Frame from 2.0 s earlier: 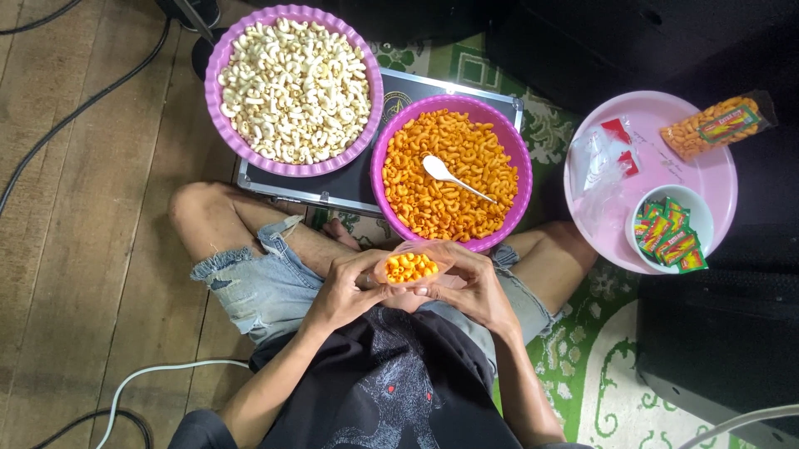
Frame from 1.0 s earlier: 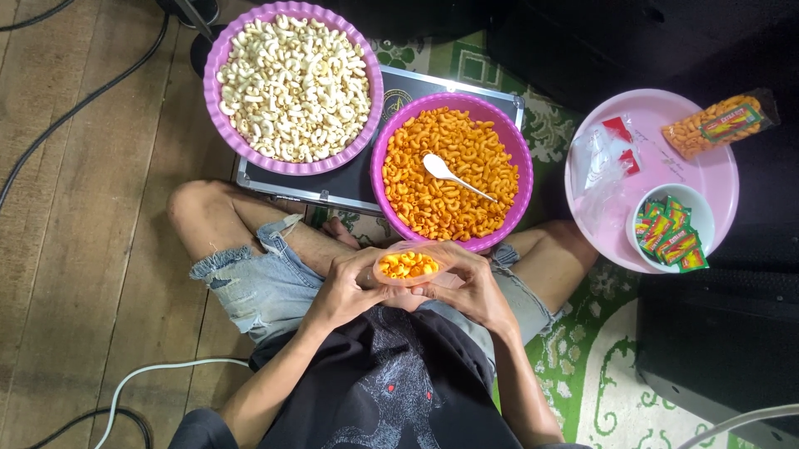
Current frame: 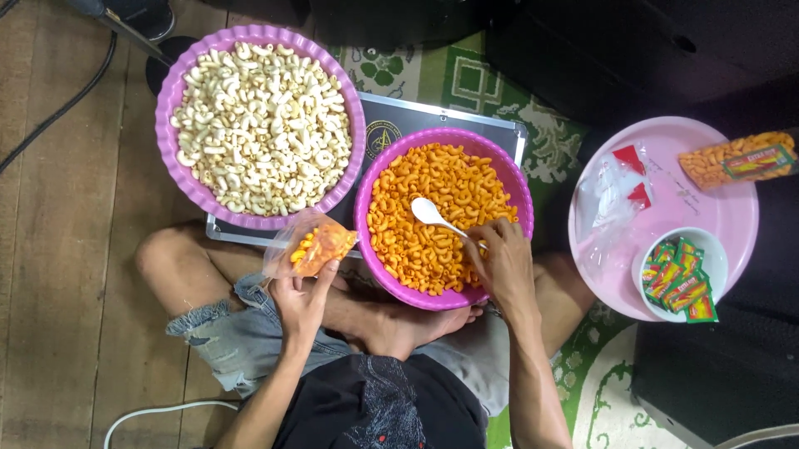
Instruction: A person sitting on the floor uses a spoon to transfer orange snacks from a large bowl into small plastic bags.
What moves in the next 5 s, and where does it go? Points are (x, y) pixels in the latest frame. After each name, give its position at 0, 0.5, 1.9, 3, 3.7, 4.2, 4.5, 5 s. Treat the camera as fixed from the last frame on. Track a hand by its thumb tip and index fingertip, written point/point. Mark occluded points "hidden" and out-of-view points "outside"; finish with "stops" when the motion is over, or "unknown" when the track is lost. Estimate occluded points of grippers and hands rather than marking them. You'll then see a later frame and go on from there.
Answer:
small clear bag partly filled with orange snacks: (312, 247) (322, 246) (368, 272) (335, 262) (312, 247) (385, 285) (385, 286) (316, 258)
white plastic spoon: (444, 223) (457, 213) (480, 233) (427, 239) (462, 234) (475, 257) (434, 285) (469, 235)
left hand: (335, 265)/(304, 245) (343, 263)/(316, 247) (379, 296)/(364, 260) (355, 276)/(332, 245) (328, 270)/(306, 257) (385, 297)/(373, 267) (379, 306)/(372, 266) (338, 275)/(313, 258)
right hand: (462, 240)/(467, 240) (476, 222)/(478, 216) (539, 228)/(531, 227) (449, 237)/(445, 239) (503, 230)/(498, 231) (533, 254)/(522, 254) (461, 310)/(470, 293) (504, 236)/(500, 238)

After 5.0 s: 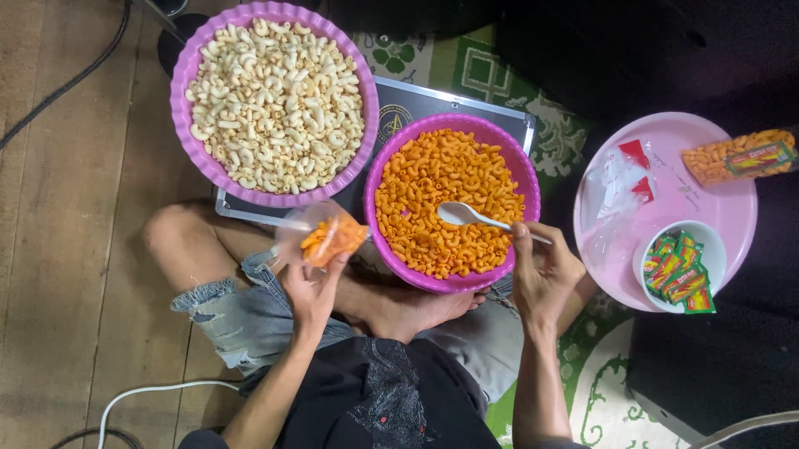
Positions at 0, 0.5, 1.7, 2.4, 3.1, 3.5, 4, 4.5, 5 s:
small clear bag partly filled with orange snacks: (325, 238) (332, 245) (310, 237) (314, 236) (309, 237) (336, 238) (340, 245) (319, 236) (308, 231)
white plastic spoon: (484, 220) (435, 223) (486, 235) (476, 226) (453, 232) (517, 253) (458, 247) (487, 257) (429, 256)
left hand: (346, 256)/(321, 238) (352, 257)/(328, 232) (333, 256)/(304, 239) (336, 254)/(309, 237) (332, 256)/(301, 235) (368, 244)/(334, 216) (360, 270)/(331, 242) (344, 260)/(315, 237) (335, 251)/(308, 233)
right hand: (518, 222)/(514, 224) (455, 220)/(451, 221) (524, 239)/(511, 252) (509, 229)/(498, 242) (482, 234)/(476, 242) (556, 263)/(547, 264) (463, 252)/(461, 246) (513, 267)/(507, 267) (444, 261)/(443, 263)

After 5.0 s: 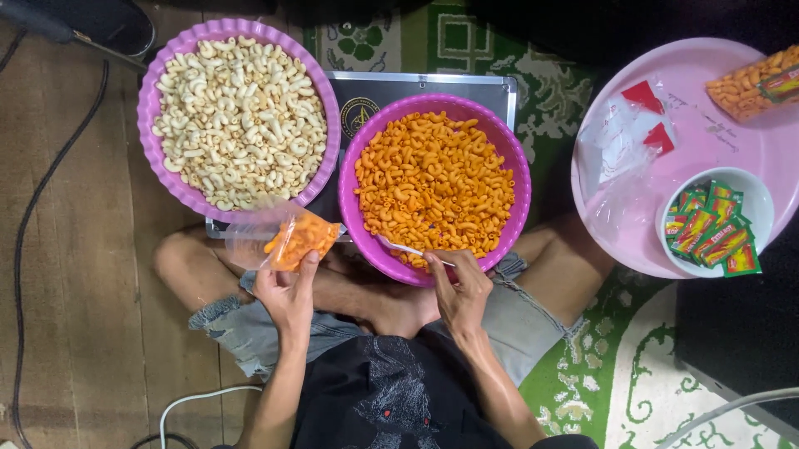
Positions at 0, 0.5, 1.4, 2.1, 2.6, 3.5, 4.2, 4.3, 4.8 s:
small clear bag partly filled with orange snacks: (290, 238) (309, 240) (310, 240) (319, 235) (325, 206) (318, 195) (318, 201) stops
white plastic spoon: (411, 251) (488, 240) (450, 234) (456, 210) (514, 149) (474, 142) (469, 122) (457, 121) (512, 172)
left hand: (319, 255)/(291, 240) (331, 260)/(302, 243) (333, 261)/(304, 243) (340, 256)/(311, 238) (348, 231)/(319, 214) (351, 207)/(313, 185) (339, 215)/(321, 205) (339, 215)/(318, 203) (338, 216)/(313, 197)
right hand: (427, 254)/(426, 256) (528, 238)/(518, 246) (460, 258)/(453, 244) (466, 235)/(458, 223) (528, 181)/(526, 170) (493, 159)/(482, 150) (486, 144)/(487, 128) (473, 136)/(470, 122) (539, 192)/(539, 184)

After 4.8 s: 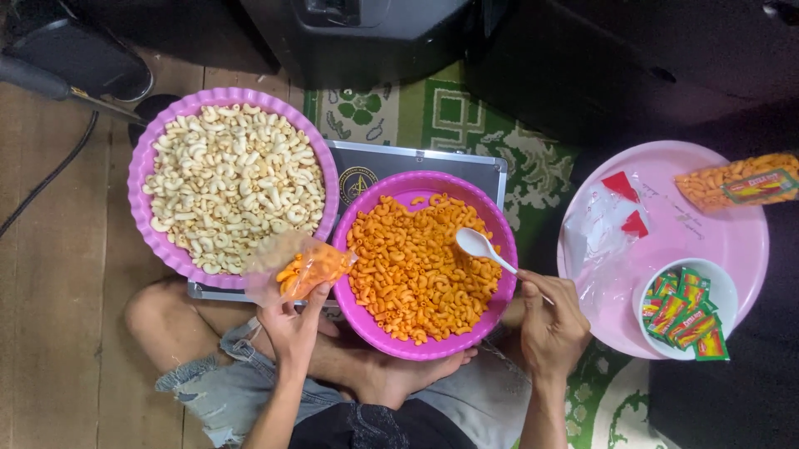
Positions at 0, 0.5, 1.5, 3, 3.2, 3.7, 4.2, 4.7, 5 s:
small clear bag partly filled with orange snacks: (302, 268) (295, 282) (309, 288) stops
white plastic spoon: (497, 258) (484, 277) (492, 281) stops
magenta bowl of orange snacks: (423, 264) (423, 264) (423, 264) (423, 264) (423, 264) (440, 266) stops
left hand: (326, 289)/(301, 268) (316, 300)/(288, 278) (312, 290)/(281, 273) (396, 297)/(380, 289) (427, 237)/(419, 227) (439, 190)/(441, 174) (439, 181)/(443, 176) (430, 182)/(419, 142) (420, 210)/(428, 176)
right hand: (522, 283)/(522, 274) (522, 293)/(557, 272) (333, 290)/(307, 268) (424, 277)/(423, 251) (468, 255)/(467, 232) (489, 199)/(486, 185) (488, 195)/(486, 187) (517, 193)/(524, 213) (524, 252)/(529, 234)

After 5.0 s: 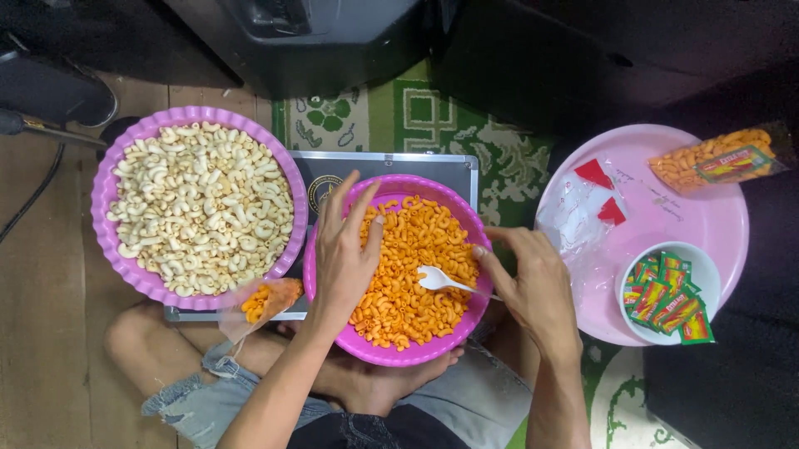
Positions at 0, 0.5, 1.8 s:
white plastic spoon: (454, 284) (477, 294) (415, 325)
left hand: (374, 218)/(378, 184) (350, 285)/(330, 243) (347, 323)/(339, 303)
right hand: (479, 254)/(485, 235) (503, 322)/(501, 306) (428, 338)/(439, 337)

